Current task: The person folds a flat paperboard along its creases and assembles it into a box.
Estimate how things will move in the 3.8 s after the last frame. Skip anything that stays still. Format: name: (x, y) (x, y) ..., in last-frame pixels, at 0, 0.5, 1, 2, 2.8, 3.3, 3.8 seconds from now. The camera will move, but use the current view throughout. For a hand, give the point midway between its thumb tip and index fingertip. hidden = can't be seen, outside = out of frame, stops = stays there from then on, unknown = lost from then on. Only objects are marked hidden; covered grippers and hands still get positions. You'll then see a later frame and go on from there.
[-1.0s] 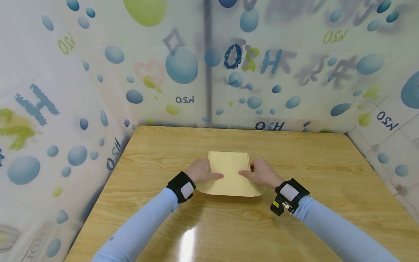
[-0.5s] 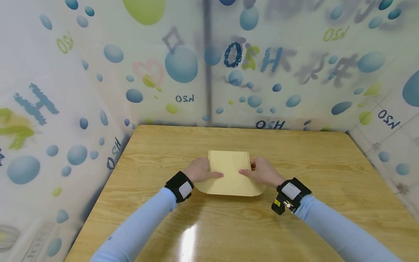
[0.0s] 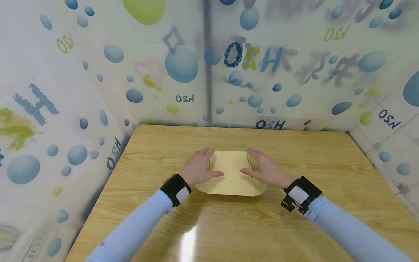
left hand: (224, 162) (228, 170) (227, 172) (226, 172) (225, 172) (225, 172) (221, 169)
right hand: (249, 160) (247, 172) stops

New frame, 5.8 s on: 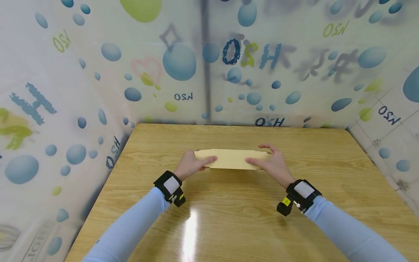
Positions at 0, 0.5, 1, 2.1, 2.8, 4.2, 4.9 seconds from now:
left hand: (216, 162) (218, 159) (217, 158) (226, 153) (225, 153) (211, 149) (216, 146)
right hand: (259, 152) (257, 151) (257, 150) (247, 154) (248, 154) (265, 150) (261, 144)

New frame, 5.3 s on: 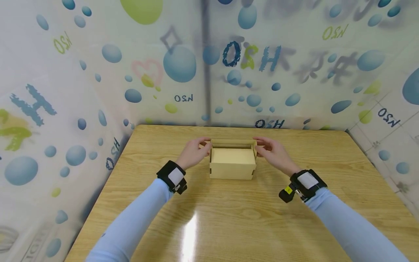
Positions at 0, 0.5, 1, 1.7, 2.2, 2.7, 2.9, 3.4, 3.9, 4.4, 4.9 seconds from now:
left hand: (217, 141) (218, 138) (218, 140) (219, 146) (220, 153) (223, 155) (222, 154) (224, 154) (228, 154) stops
right hand: (260, 141) (261, 138) (261, 140) (260, 146) (259, 154) (253, 157) (253, 155) (249, 156) (252, 144) (252, 145) (252, 150)

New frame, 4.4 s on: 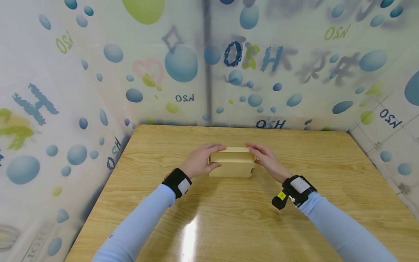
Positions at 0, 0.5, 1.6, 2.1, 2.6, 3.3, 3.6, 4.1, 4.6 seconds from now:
left hand: (229, 156) (229, 157) (219, 148) (219, 150) (219, 149) (220, 150) (219, 149) (223, 151) (214, 148)

